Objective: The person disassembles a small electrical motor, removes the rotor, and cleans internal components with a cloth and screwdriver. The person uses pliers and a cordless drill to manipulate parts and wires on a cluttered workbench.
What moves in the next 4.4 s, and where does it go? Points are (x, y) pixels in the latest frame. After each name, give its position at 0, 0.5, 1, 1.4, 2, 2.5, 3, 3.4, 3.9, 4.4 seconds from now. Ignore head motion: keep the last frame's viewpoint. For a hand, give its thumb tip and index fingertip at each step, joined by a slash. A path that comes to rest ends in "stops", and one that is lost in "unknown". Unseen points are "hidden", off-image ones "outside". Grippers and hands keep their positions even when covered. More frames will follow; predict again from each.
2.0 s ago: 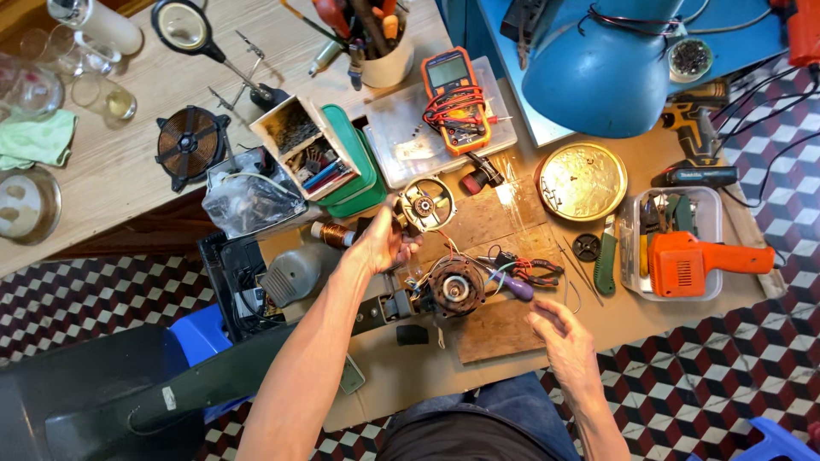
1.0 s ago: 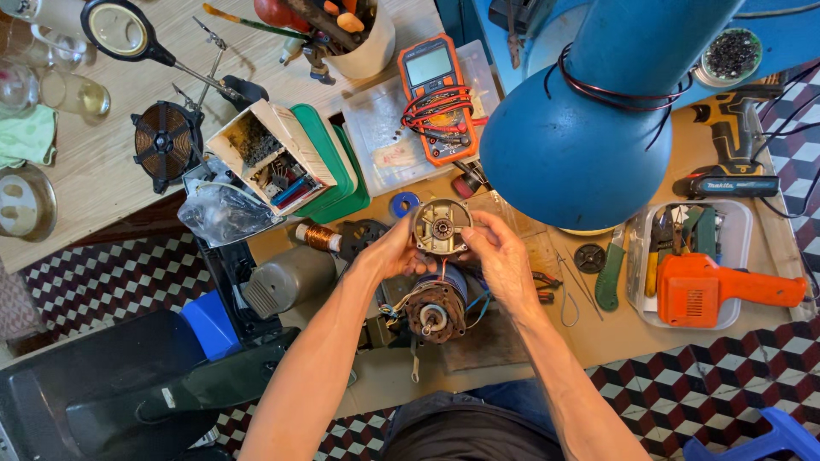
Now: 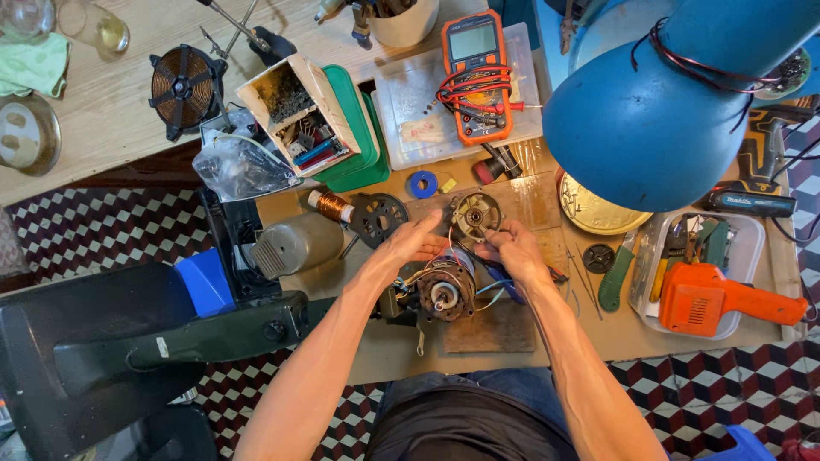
left hand: (435, 211)/(436, 220) (423, 242)/(426, 233) (436, 289)/(441, 273) (423, 282)/(430, 269) (403, 274)/(415, 264) (413, 278)/(418, 274) (409, 266)/(411, 266) (401, 263)/(408, 267) (403, 260)/(407, 263) (401, 274)/(401, 266)
right hand: (489, 234)/(489, 233) (503, 238)/(503, 229) (512, 270)/(510, 260) (475, 292)/(474, 278) (458, 297)/(463, 290) (451, 260)/(456, 260) (475, 246)/(474, 240) (535, 286)/(527, 283) (540, 310)/(543, 296) (517, 317)/(521, 298)

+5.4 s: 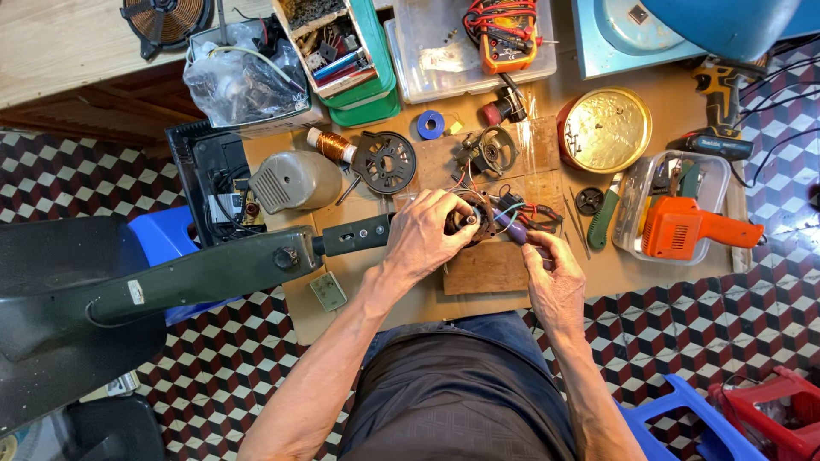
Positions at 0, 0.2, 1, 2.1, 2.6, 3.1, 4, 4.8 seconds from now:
left hand: (474, 224)/(464, 216) (475, 229)/(464, 217) (475, 225)/(467, 217) (526, 186)/(524, 179) (613, 117)/(610, 125) (590, 133)/(590, 130) (544, 250)/(529, 235) (760, 186)/(740, 183)
right hand: (526, 247)/(529, 234) (528, 247)/(531, 234) (529, 254)/(532, 241) (555, 262)/(559, 250) (658, 249)/(655, 236) (701, 234)/(694, 221) (710, 169)/(703, 161) outside

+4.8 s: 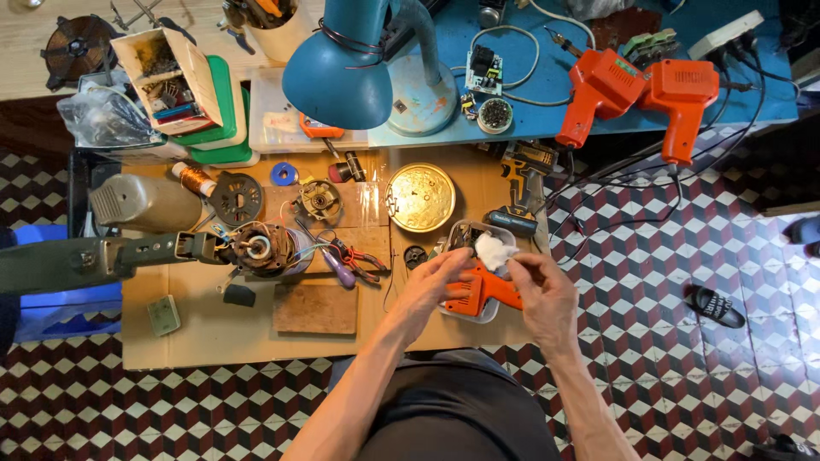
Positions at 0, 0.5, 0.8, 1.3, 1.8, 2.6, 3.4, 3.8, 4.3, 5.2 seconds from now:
metal rotor with shaft: (259, 247) (259, 247) (259, 247) (259, 247) (259, 247) (254, 248) (247, 247) (247, 247) (243, 244) (233, 246)
small white cloth: (495, 252) (440, 282) (365, 307) (253, 323) (267, 322) (293, 326) (286, 341) stops
left hand: (459, 257)/(468, 255) (439, 283)/(437, 288) (354, 306)/(365, 301) (228, 333)/(234, 318) (180, 297)/(188, 280) (221, 256)/(221, 247) (215, 254)/(206, 246) (216, 255)/(212, 247) (213, 252)/(201, 247) (199, 254)/(192, 245)
right hand: (515, 264)/(513, 256) (456, 291)/(443, 286) (379, 306)/(376, 301) (277, 317)/(268, 317) (264, 320)/(272, 315) (292, 322)/(300, 310) (287, 334)/(292, 323) stops

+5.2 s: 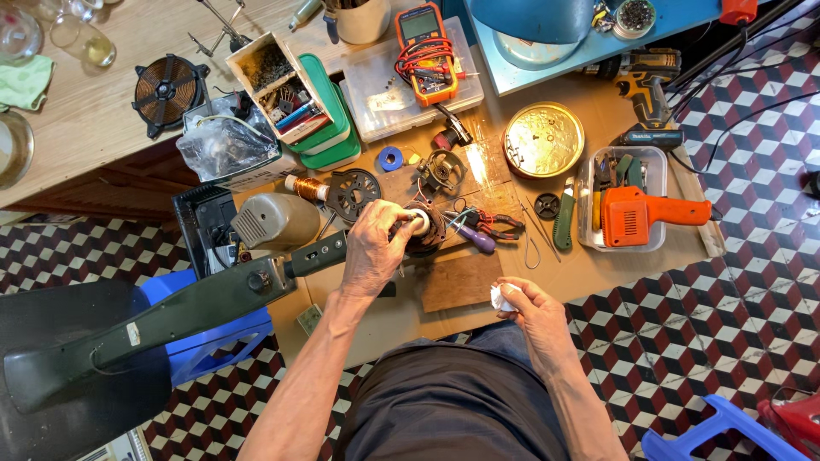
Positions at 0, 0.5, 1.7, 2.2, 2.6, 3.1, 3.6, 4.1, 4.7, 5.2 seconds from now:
metal rotor with shaft: (416, 222) (411, 214) (522, 171) (520, 171) (538, 161) (541, 174) (545, 173) (537, 163) (530, 147) (514, 149)
small white cloth: (504, 298) (505, 298) (588, 190) (564, 207) (574, 199) (556, 201) (559, 201) (555, 186) (548, 172) (552, 178)
left hand: (418, 225)/(408, 217) (413, 215)/(399, 207) (491, 159)/(494, 156) (500, 152)/(508, 154) (531, 149)/(543, 157) (529, 168)/(550, 172) (533, 169)/(548, 167) (514, 160)/(561, 146) (510, 147)/(539, 140) (507, 150)/(512, 141)
right hand: (508, 287)/(497, 283) (509, 289)/(498, 284) (578, 200)/(565, 200) (575, 198)/(567, 216) (579, 197)/(574, 212) (559, 191)/(551, 207) (564, 192)/(560, 207) (567, 172)/(556, 185) (558, 163)/(538, 181) (564, 164)/(540, 179)

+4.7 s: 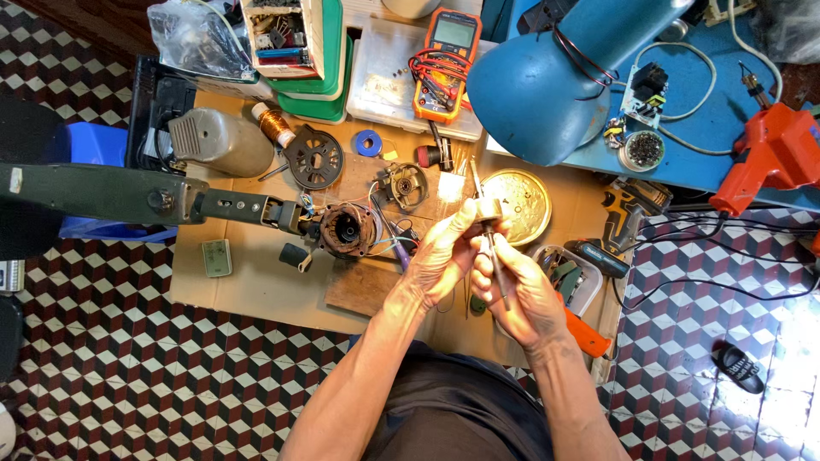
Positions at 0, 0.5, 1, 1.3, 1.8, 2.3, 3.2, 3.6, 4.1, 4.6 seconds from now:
metal rotor with shaft: (487, 211) (475, 203) (478, 205) (489, 211) (483, 225) (500, 245) (520, 261) (519, 259) (506, 249) (503, 254)
small white cloth: (491, 243) (494, 249) (508, 245) (505, 239) (534, 245) (524, 229) (539, 241) (535, 239) (535, 241) (528, 242)
left hand: (466, 203)/(499, 210) (465, 203)/(478, 194) (467, 204)/(476, 193) (483, 211)/(491, 203) (490, 223)/(491, 208) (499, 245)/(501, 242) (516, 254)/(527, 256) (507, 250)/(529, 267) (522, 262)/(500, 237) (525, 267)/(504, 245)
right hand: (504, 241)/(478, 246) (510, 243)/(485, 243) (507, 245)/(501, 238) (505, 240)/(499, 239) (538, 244)/(528, 235) (527, 222)/(520, 217) (546, 247)/(521, 238) (541, 245)/(513, 238) (535, 244)/(524, 236) (530, 240)/(514, 230)

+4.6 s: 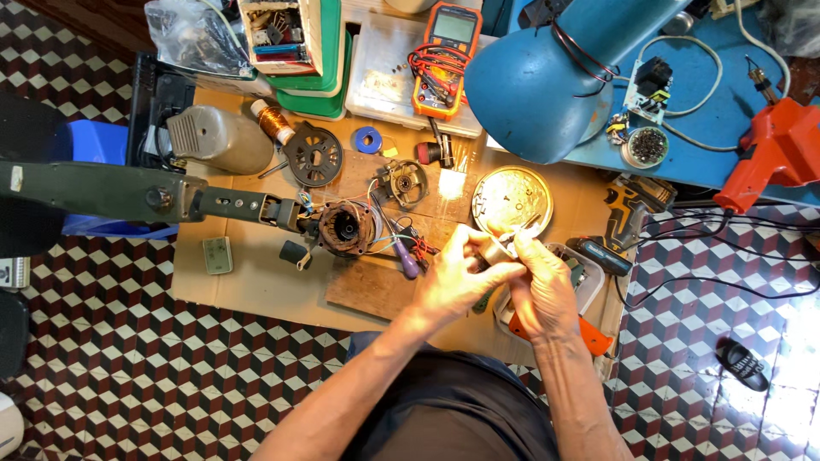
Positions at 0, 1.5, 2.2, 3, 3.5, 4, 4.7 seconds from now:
metal rotor with shaft: (497, 252) (476, 247) (483, 255) (492, 265) (493, 278) (500, 271) (491, 267)
small white cloth: (523, 239) (523, 240) (509, 264) (516, 263) (512, 278) (519, 276) (510, 270)
left hand: (519, 266)/(498, 243) (500, 261)/(469, 234) (499, 275)/(478, 237) (473, 241)/(503, 281) (472, 250)/(507, 289) (503, 273)/(496, 275) (502, 272)/(497, 269)
right hand: (525, 238)/(508, 228) (522, 239)/(520, 224) (515, 253)/(501, 250) (522, 254)/(504, 246) (520, 269)/(503, 260) (525, 265)/(514, 259) (516, 262)/(503, 259)

